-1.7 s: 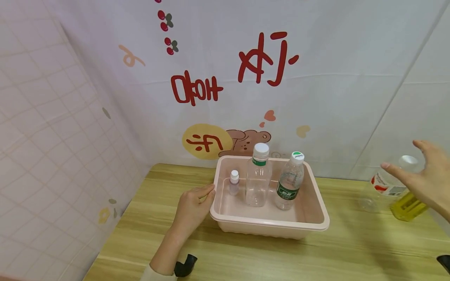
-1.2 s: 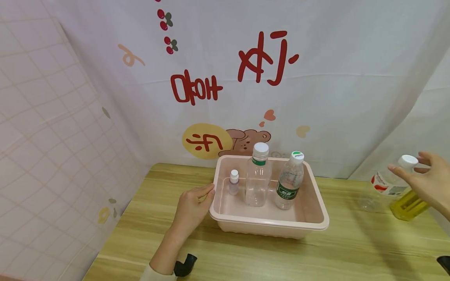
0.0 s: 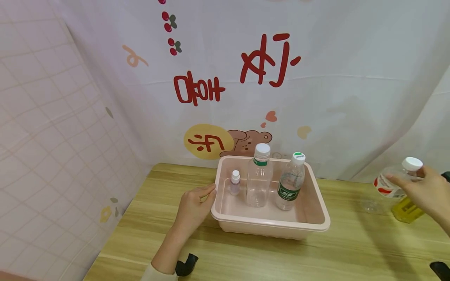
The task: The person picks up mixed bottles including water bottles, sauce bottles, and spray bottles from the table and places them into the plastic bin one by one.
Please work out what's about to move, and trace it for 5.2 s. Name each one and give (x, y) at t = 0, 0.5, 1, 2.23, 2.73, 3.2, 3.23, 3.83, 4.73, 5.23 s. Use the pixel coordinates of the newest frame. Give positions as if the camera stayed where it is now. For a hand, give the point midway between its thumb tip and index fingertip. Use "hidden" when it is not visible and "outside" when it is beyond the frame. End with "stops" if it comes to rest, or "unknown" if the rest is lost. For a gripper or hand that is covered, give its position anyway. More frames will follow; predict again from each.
clear water bottle with red and white label: (389, 186) (392, 186) (394, 185) (397, 180) hidden hidden hidden (363, 173) (299, 179) (276, 184)
right hand: (409, 173) (414, 170) (405, 173) (425, 163) unknown

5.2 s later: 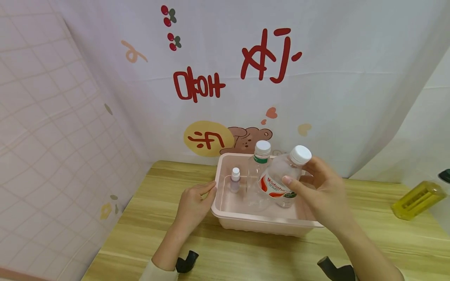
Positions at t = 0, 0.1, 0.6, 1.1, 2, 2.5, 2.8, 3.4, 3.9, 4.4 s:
clear water bottle with red and white label: (277, 181) (273, 183) (259, 188) (252, 191) (243, 194) (242, 193) (242, 195) stops
right hand: (289, 169) (285, 170) (267, 176) (255, 180) (245, 182) (244, 182) (243, 184) (245, 185) (261, 183) (284, 182)

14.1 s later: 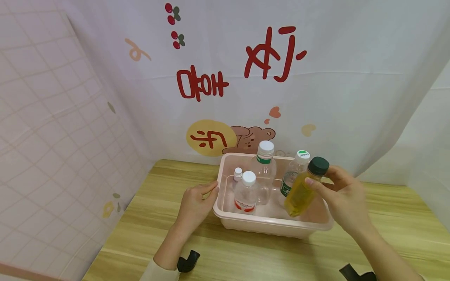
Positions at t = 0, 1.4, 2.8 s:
yellow bottle with dark green cap: (303, 191) (290, 204) (291, 205)
right hand: (311, 177) (293, 193) (300, 192)

